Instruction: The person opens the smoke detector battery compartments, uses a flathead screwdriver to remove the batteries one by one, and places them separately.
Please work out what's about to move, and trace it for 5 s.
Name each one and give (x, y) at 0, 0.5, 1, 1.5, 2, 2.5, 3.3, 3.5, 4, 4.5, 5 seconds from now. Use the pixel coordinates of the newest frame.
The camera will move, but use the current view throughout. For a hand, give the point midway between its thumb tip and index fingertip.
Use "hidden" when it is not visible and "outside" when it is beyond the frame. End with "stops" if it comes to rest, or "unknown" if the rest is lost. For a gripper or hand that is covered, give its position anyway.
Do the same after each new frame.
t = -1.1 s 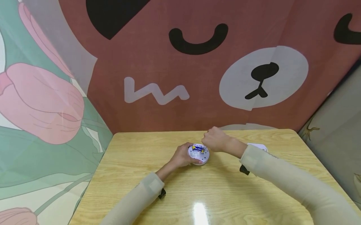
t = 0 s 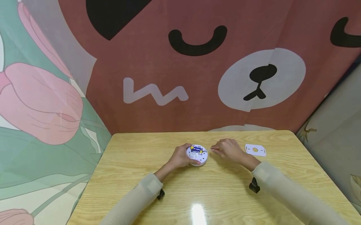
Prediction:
yellow-handled flathead screwdriver: (214, 149) (215, 151) (215, 152) (216, 152) (217, 151) (220, 148) (225, 138) (225, 136) stops
right hand: (213, 150) (214, 152) (212, 153) (212, 153) (214, 153) (218, 149) (223, 139) (224, 137) stops

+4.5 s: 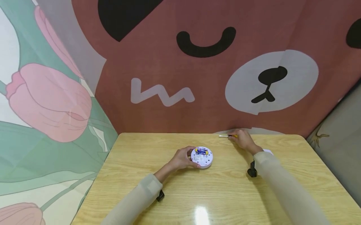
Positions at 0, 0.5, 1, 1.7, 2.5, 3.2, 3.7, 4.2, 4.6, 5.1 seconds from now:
right hand: (230, 137) (230, 137) (230, 137) (227, 137) (218, 141) (212, 147) (209, 149) (207, 152) (204, 155) (202, 155)

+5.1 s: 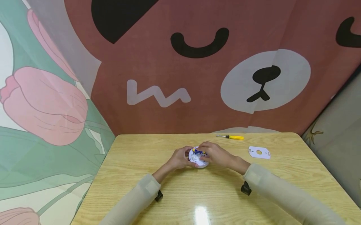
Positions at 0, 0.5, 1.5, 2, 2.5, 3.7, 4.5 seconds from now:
blue and yellow battery: (200, 153) (201, 153) (203, 153) (203, 153) (206, 153) (215, 151) (226, 147)
right hand: (199, 155) (199, 156) (202, 154) (203, 155) (205, 155) (213, 153) (225, 149)

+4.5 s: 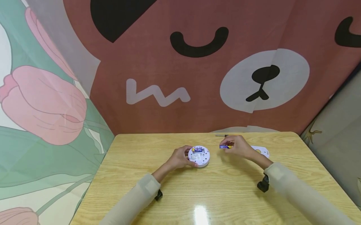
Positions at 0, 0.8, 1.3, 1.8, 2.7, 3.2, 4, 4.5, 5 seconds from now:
blue and yellow battery: (226, 147) (236, 142) (242, 140) (247, 138) (252, 139) (251, 140) stops
right hand: (224, 148) (235, 145) (241, 142) (245, 140) (249, 141) (249, 143) (249, 142) (249, 141) (247, 137)

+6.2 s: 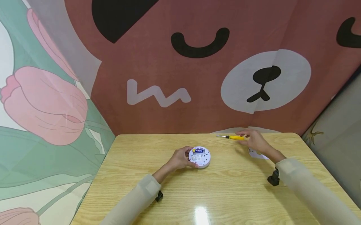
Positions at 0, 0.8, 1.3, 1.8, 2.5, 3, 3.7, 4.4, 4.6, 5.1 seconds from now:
right hand: (239, 138) (226, 141) (220, 144) (214, 146) (206, 148) (201, 149) (198, 151) stops

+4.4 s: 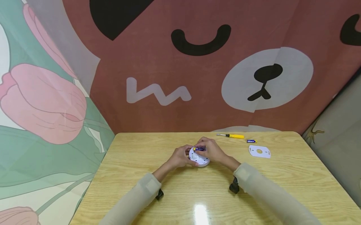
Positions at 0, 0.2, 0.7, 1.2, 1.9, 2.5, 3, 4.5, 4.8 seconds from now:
blue and yellow battery: (199, 149) (199, 149) (200, 149) (201, 148) (210, 145) (219, 142) (226, 141) (234, 142) (234, 142)
right hand: (196, 150) (195, 150) (195, 151) (198, 149) (207, 145) (217, 143) (224, 141) (232, 142) (233, 142)

